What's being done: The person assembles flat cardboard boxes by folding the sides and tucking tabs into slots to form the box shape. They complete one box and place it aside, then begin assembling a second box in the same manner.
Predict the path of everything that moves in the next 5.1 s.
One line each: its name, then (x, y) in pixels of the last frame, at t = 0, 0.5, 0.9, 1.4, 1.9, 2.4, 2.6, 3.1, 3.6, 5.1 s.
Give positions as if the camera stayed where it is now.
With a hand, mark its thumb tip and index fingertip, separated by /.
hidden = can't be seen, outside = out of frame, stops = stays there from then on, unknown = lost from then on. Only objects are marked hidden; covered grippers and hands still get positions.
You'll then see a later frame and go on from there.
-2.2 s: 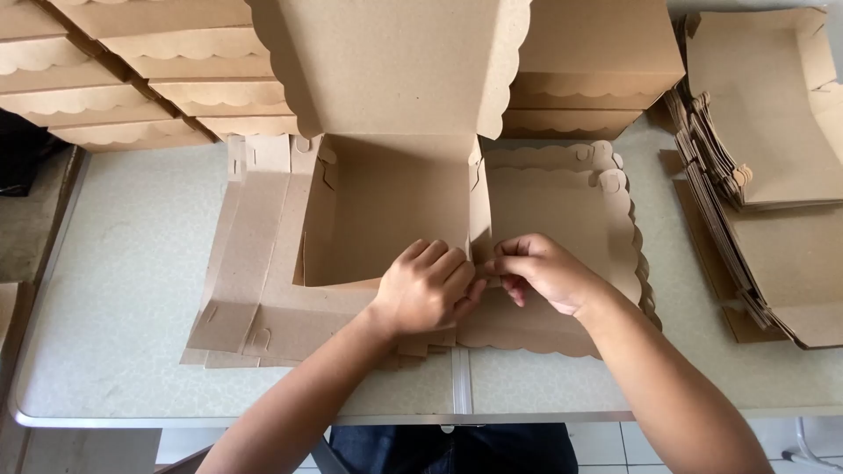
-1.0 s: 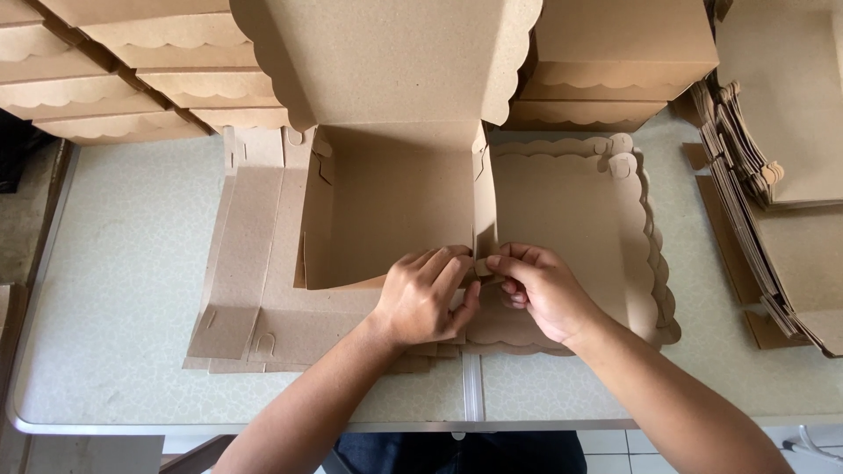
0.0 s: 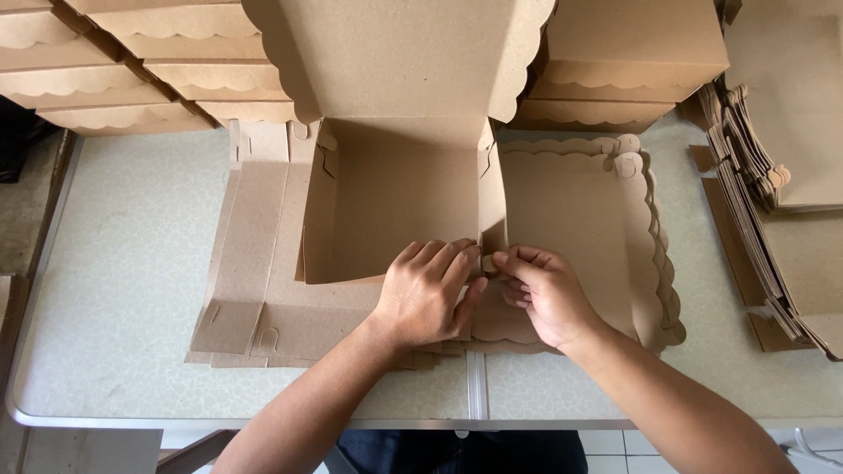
left hand: (480, 278)/(478, 252) (479, 280)/(482, 275) (478, 279)/(478, 280) (478, 283)/(479, 274) (476, 285)/(468, 291) (479, 283)/(471, 287) (470, 282)/(471, 284) (453, 271)/(471, 254) (466, 272)/(472, 255) (486, 284)/(484, 275)
right hand: (496, 256)/(500, 274) (507, 251)/(498, 267) (498, 248)/(493, 270) (495, 250)/(488, 271) (491, 254)/(493, 273) (486, 256)/(489, 275) (486, 258)/(488, 276) (489, 256)/(490, 270) (484, 259)/(484, 277) (523, 253)/(532, 258)

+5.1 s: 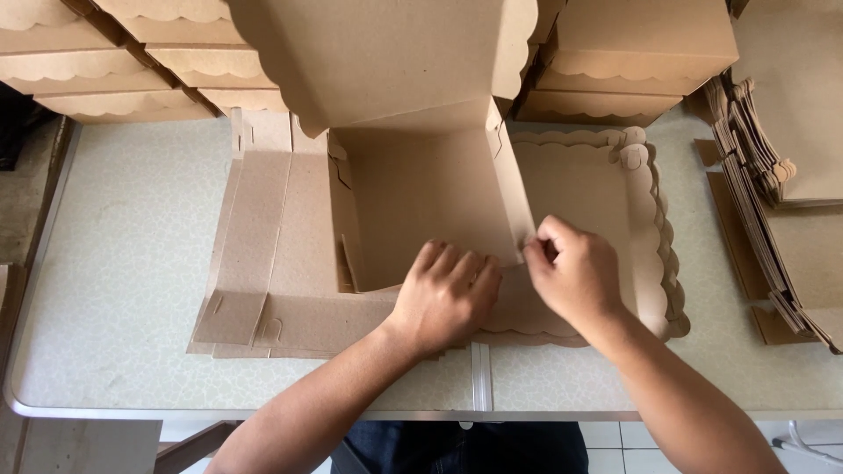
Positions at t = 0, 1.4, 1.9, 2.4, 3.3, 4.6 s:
brown cardboard box with scalloped lid: (412, 142) (476, 174) (432, 167) (410, 166) (437, 180) (450, 206)
left hand: (493, 276)/(491, 267) (474, 310)/(464, 241) (412, 208)/(397, 181) (420, 242)/(388, 176) (504, 316)/(498, 287) (464, 314)/(459, 316)
right hand: (529, 245)/(538, 250) (589, 191)/(606, 171) (456, 306)/(476, 319) (475, 293)/(484, 306) (499, 301)/(512, 293) (507, 271)/(513, 293)

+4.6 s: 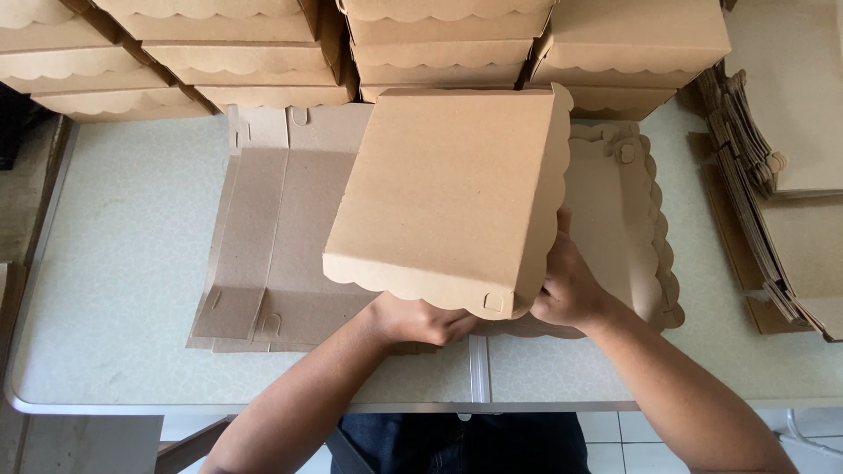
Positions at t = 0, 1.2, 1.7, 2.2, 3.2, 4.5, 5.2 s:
brown cardboard box with scalloped lid: (448, 200) (369, 181) (370, 199) (366, 199) (363, 197) (352, 195) (331, 198)
left hand: (463, 307)/(457, 309) (417, 229)/(347, 167) (510, 294)/(507, 294) (503, 299)/(500, 301) (497, 284)/(491, 291) (481, 266)/(480, 270) (463, 262)/(466, 254)
right hand: (505, 264)/(511, 285) (511, 273)/(526, 289) (497, 258)/(511, 275) (501, 266)/(506, 278) (503, 275)/(490, 279) (495, 270)/(506, 273) (486, 257)/(501, 256)

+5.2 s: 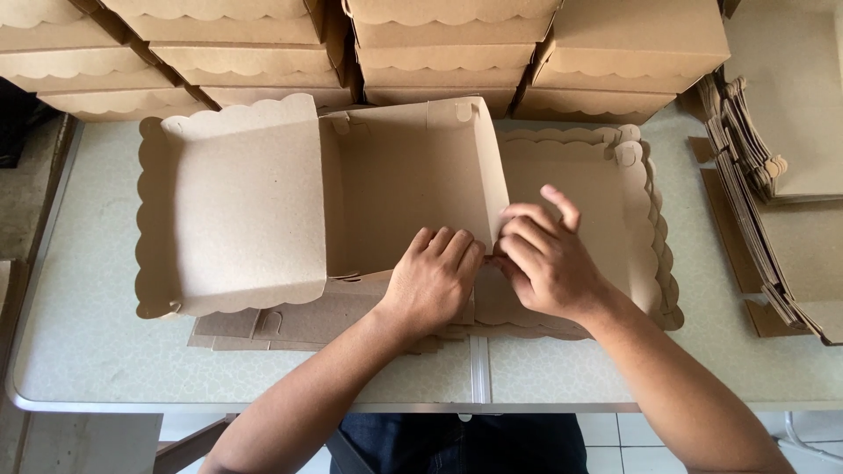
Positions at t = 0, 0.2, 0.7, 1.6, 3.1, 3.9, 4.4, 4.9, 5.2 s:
brown cardboard box with scalloped lid: (336, 198) (336, 197) (370, 196) (373, 198) (451, 121) (451, 143) stops
left hand: (466, 262)/(470, 254) (465, 264)/(470, 260) (499, 299)/(499, 303) (135, 247)/(130, 205) (502, 275)/(458, 217) (473, 237)/(472, 269) (466, 236)/(473, 264) (468, 238)/(471, 286) (491, 233)/(485, 258)
right hand: (489, 257)/(504, 257) (488, 259)/(499, 259) (528, 260)/(520, 240) (517, 232)/(523, 243) (506, 211)/(516, 211) (490, 238)/(498, 218) (491, 240)/(498, 218) (503, 242)/(509, 230) (506, 229)/(515, 223)

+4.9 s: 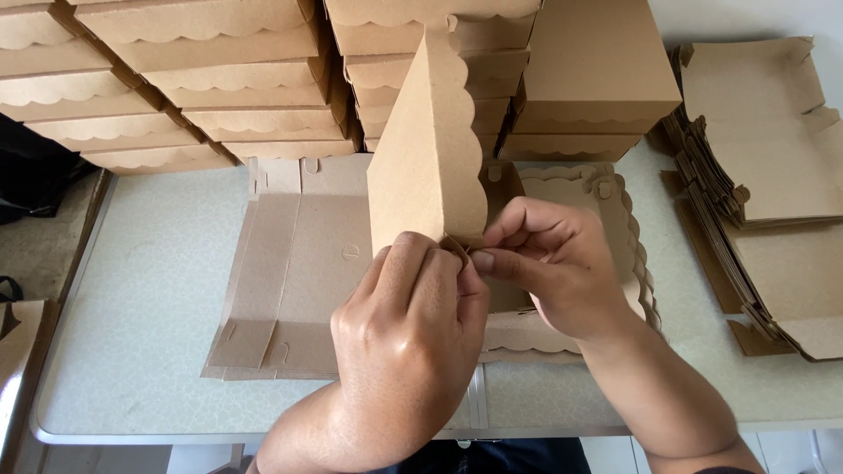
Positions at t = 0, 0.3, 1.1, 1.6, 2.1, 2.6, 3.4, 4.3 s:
brown cardboard box with scalloped lid: (425, 184) (429, 183) (440, 183) stops
left hand: (442, 258)/(444, 297) (461, 254)/(456, 274) (456, 260)/(458, 269) (458, 248)/(456, 267) (470, 255)/(472, 271) (480, 250)/(475, 278) (482, 256)/(464, 273) (471, 246)/(463, 267)
right hand: (475, 262)/(480, 252) (479, 252)/(486, 246) (476, 251)/(478, 240) (480, 255)/(480, 236) (489, 237)/(493, 226) (492, 237)/(498, 229) (501, 241)/(488, 236) (489, 239)/(487, 241)

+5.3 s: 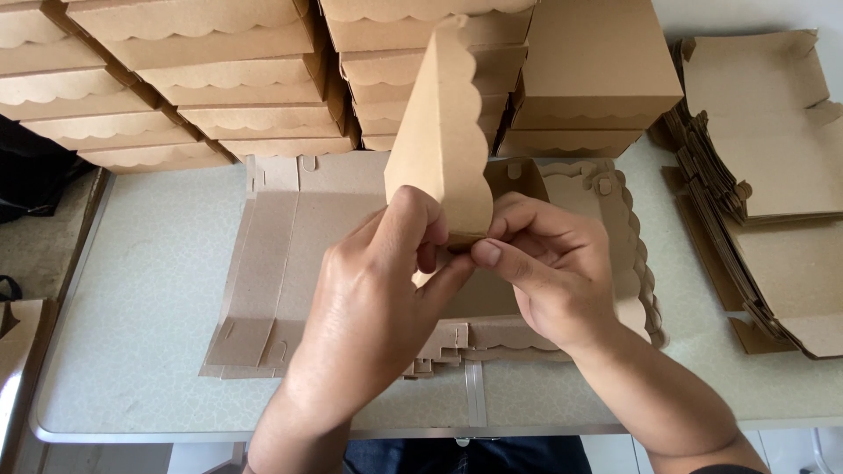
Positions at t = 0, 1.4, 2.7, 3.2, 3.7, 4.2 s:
brown cardboard box with scalloped lid: (445, 178) (442, 173) (456, 199) (459, 225) (459, 239) (479, 231)
left hand: (465, 258)/(426, 252) (475, 284)/(472, 228) (246, 112)/(247, 55) (338, 144)/(384, 108) (355, 176)/(369, 143) (397, 149)/(417, 137)
right hand: (484, 250)/(483, 246) (495, 265)/(479, 271) (588, 117)/(605, 101) (529, 165)/(547, 166) (535, 265)/(539, 179) (577, 168)/(551, 134)

